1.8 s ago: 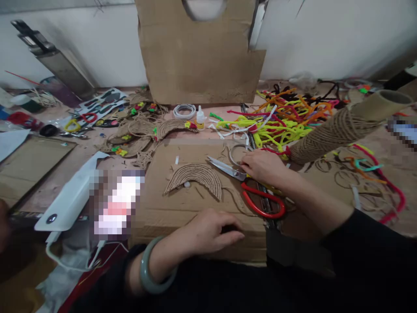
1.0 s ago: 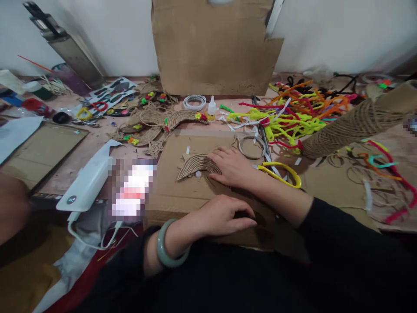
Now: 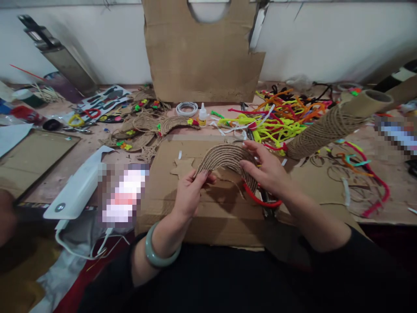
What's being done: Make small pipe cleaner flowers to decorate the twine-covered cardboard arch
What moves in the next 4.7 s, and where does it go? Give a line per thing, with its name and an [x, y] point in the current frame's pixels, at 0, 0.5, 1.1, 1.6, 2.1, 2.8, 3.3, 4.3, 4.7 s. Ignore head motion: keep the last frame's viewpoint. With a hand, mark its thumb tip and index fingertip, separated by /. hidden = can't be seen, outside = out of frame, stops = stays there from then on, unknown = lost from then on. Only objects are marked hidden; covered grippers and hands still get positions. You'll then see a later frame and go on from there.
twine-covered cardboard arch: [228, 156] [233, 158] [226, 153] [225, 159] [220, 154] [223, 158] [223, 158] [221, 151] [217, 151]
left hand: [207, 170]/[212, 176] [205, 166]/[207, 172] [208, 167]/[207, 174] [214, 173]/[207, 168] [209, 169]/[202, 164] [212, 171]/[205, 166] [212, 171]/[205, 166] [228, 187]/[227, 186] [232, 196]/[233, 195]
right hand: [240, 162]/[240, 144] [248, 153]/[240, 151] [246, 157]/[240, 154] [245, 162]/[236, 158] [240, 169]/[234, 157] [238, 170]/[234, 157] [244, 162]/[238, 160] [243, 163]/[241, 156] [236, 165]/[235, 157]

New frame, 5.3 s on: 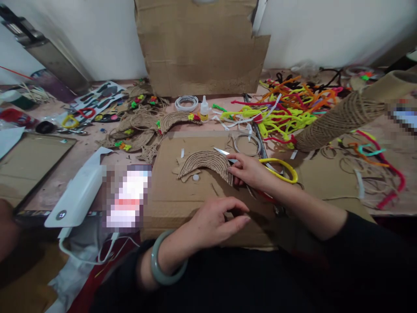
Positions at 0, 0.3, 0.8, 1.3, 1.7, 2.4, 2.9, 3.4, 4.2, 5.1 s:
scissors with red and yellow handles: [246, 162] [246, 162] [246, 162] [246, 162] [246, 162] [246, 162] [246, 162] [252, 163] [243, 148] [242, 148]
left hand: [247, 219]/[249, 215] [245, 221]/[248, 217] [244, 239]/[245, 239] [240, 235]/[242, 232] [241, 253]/[254, 223] [247, 237]/[270, 225] [254, 240]/[262, 221] [239, 213]/[240, 202] [230, 224]/[234, 212] [234, 210]/[236, 197]
right hand: [227, 170]/[223, 160] [234, 169]/[231, 162] [217, 192]/[213, 191] [264, 201]/[261, 206] [300, 224]/[290, 202] [308, 219]/[294, 206] [317, 218]/[305, 201] [270, 181]/[266, 168] [264, 158]/[259, 152] [288, 181]/[282, 179]

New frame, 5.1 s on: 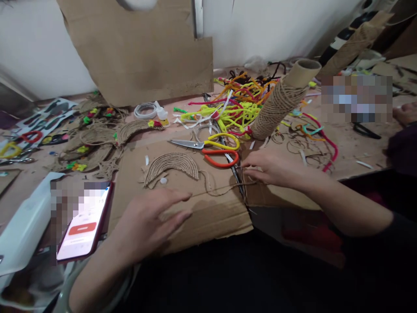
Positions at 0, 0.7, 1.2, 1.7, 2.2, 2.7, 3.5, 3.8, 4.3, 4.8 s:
twine-covered cardboard arch: [173, 162] [173, 162] [173, 162] [173, 162] [173, 162] [173, 162] [173, 162] [171, 162] [168, 154] [183, 133]
loose strand of jute twine: [216, 193] [216, 193] [216, 193] [209, 185] [207, 147] [196, 147] [190, 134] [190, 134] hidden hidden
left hand: [184, 210]/[188, 197] [202, 103]/[207, 113] [195, 116]/[201, 123] [165, 146]/[172, 151] [190, 156]/[192, 156] [188, 153]/[189, 161] [138, 141]/[152, 148] [122, 141]/[142, 149] [109, 143]/[133, 148] [172, 149]/[172, 153]
right hand: [243, 170]/[241, 170] [162, 238]/[159, 191] [134, 258]/[143, 192] [196, 196]/[201, 186] [224, 145]/[225, 150] [206, 141]/[205, 143] [194, 174]/[189, 167] [180, 176]/[182, 153] [178, 159]/[169, 138] [195, 134]/[194, 119]

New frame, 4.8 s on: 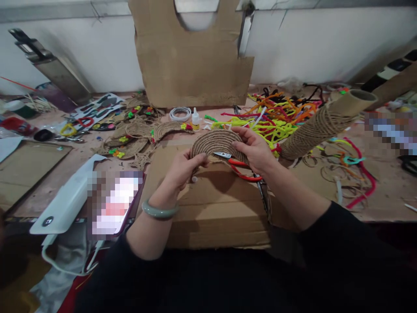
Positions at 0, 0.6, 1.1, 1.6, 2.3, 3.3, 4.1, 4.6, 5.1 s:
twine-covered cardboard arch: [220, 141] [225, 133] [218, 138] [216, 136] [214, 142] [218, 134] [216, 136] [212, 140] [207, 141]
left hand: [207, 154]/[206, 157] [214, 157]/[214, 160] [213, 154]/[209, 156] [211, 154]/[208, 156] [211, 155]/[208, 155] [200, 148]/[198, 150] [196, 144]/[197, 148] [197, 146]/[195, 151] [210, 153]/[209, 157]
right hand: [231, 144]/[232, 129] [229, 144]/[228, 149] [227, 145]/[225, 153] [229, 140]/[229, 149] [233, 138]/[232, 140] [236, 137]/[234, 138] [231, 144]/[232, 144] [225, 154]/[227, 153] [220, 159]/[219, 160]

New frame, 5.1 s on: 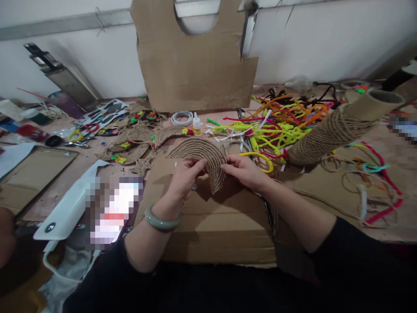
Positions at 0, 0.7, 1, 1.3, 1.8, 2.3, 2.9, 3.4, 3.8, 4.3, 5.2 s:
twine-covered cardboard arch: [205, 150] [208, 143] [209, 144] [209, 142] [215, 135] [228, 115] [203, 150] [207, 144] [211, 139] [216, 132] [214, 132]
left hand: [209, 161]/[209, 164] [214, 165]/[212, 172] [216, 168]/[215, 175] [218, 168]/[215, 180] [220, 171]/[220, 182] [211, 158]/[213, 167] [212, 163]/[210, 169] [215, 165]/[214, 171] [217, 168]/[217, 176] [222, 172]/[220, 182] [219, 169]/[218, 180]
right hand: [220, 167]/[220, 168] [222, 162]/[224, 164] [223, 160]/[225, 164] [223, 160]/[225, 163] [226, 155]/[229, 157] [240, 142]/[241, 144] [220, 167]/[218, 168] [224, 160]/[225, 163] [227, 156]/[228, 159] [230, 152]/[231, 154] [227, 155]/[227, 157]

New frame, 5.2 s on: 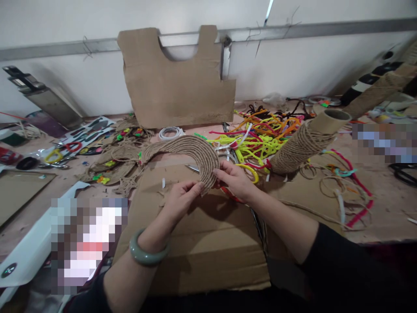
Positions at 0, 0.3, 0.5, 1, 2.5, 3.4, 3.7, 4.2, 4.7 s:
twine-covered cardboard arch: [198, 149] [192, 160] [191, 162] [193, 166] [197, 166] [204, 171] [202, 170] [196, 162] [195, 166]
left hand: [205, 185]/[205, 196] [199, 181]/[199, 192] [199, 182]/[195, 193] [185, 171]/[189, 178] [179, 169]/[182, 176] [168, 164]/[181, 176] [192, 178]/[189, 179] [185, 174]/[184, 174] [183, 172]/[183, 172]
right hand: [212, 171]/[212, 172] [207, 181]/[207, 180] [207, 182]/[208, 181] [209, 178]/[210, 181] [211, 175]/[211, 176] [220, 164]/[213, 161] [220, 163]/[214, 165] [216, 170]/[222, 175] [218, 169]/[221, 175]

